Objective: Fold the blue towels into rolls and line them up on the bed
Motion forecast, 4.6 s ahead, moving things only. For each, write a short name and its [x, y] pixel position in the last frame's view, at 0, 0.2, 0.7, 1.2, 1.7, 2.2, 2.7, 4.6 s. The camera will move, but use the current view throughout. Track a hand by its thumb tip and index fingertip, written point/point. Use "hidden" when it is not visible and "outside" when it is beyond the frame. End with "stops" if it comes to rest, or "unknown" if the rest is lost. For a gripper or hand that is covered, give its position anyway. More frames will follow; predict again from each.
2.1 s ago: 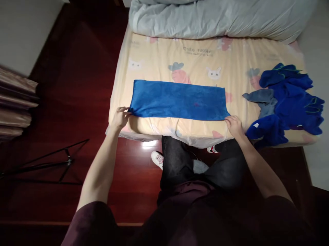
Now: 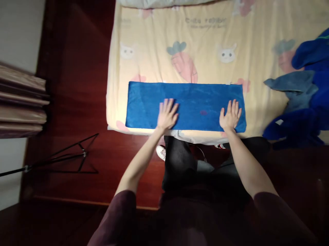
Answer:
light blue rectangular towel: [185, 107] [185, 107] [185, 107] [185, 107] [185, 107] [185, 107] [185, 107] [176, 105]
left hand: [170, 114]/[167, 103] [193, 109]/[194, 99] [155, 94]/[148, 85] [166, 107]/[162, 96] [166, 105]/[163, 96] [138, 117]/[129, 110] [181, 156]/[182, 152] [180, 129]/[186, 129]
right hand: [221, 109]/[227, 101] [222, 109]/[228, 100] [221, 110]/[227, 101] [161, 106]/[159, 98] [221, 88]/[225, 80] [236, 118]/[240, 109] [231, 123]/[228, 115] unknown

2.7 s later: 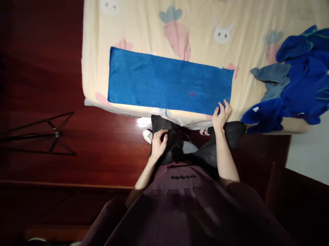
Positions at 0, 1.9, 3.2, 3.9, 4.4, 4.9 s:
light blue rectangular towel: [170, 82] [168, 77] [163, 50] [229, 106] [211, 41] [192, 73]
left hand: [169, 135]/[170, 131] [170, 108]/[175, 109] unknown

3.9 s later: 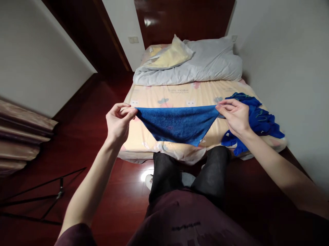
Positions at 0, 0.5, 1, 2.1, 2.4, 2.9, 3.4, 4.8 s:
light blue rectangular towel: [176, 123] [176, 108] [176, 121] [177, 128] [178, 131] [178, 132] [177, 133] [177, 128]
left hand: [138, 108]/[128, 107] [152, 90]/[143, 89] [159, 132]/[157, 129] [163, 144]/[160, 142] [164, 146]/[160, 143] [164, 123]/[162, 124] [162, 116]/[162, 116] [171, 117]/[168, 113]
right hand: [213, 107]/[220, 104] [200, 87]/[206, 90] [194, 130]/[197, 130] [193, 144]/[198, 140] [195, 144]/[198, 141] [188, 123]/[191, 122] [188, 115]/[189, 115] [183, 117]/[184, 112]

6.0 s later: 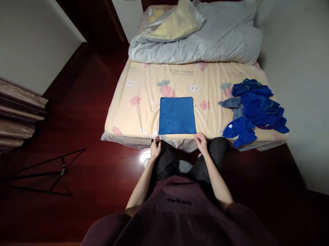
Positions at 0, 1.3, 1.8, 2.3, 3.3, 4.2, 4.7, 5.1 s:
left hand: [161, 141]/[158, 136] [160, 133]/[157, 137] [162, 134]/[160, 130] [161, 127]/[159, 127] [160, 127]/[158, 128] [161, 127]/[159, 128] [159, 129]/[160, 128] [161, 131]/[162, 128]
right hand: [195, 137]/[198, 132] [193, 131]/[195, 136] [189, 136]/[191, 132] [189, 126]/[192, 127] [191, 126]/[193, 129] [192, 128]/[193, 128] [193, 130]/[189, 128] [191, 131]/[190, 127]

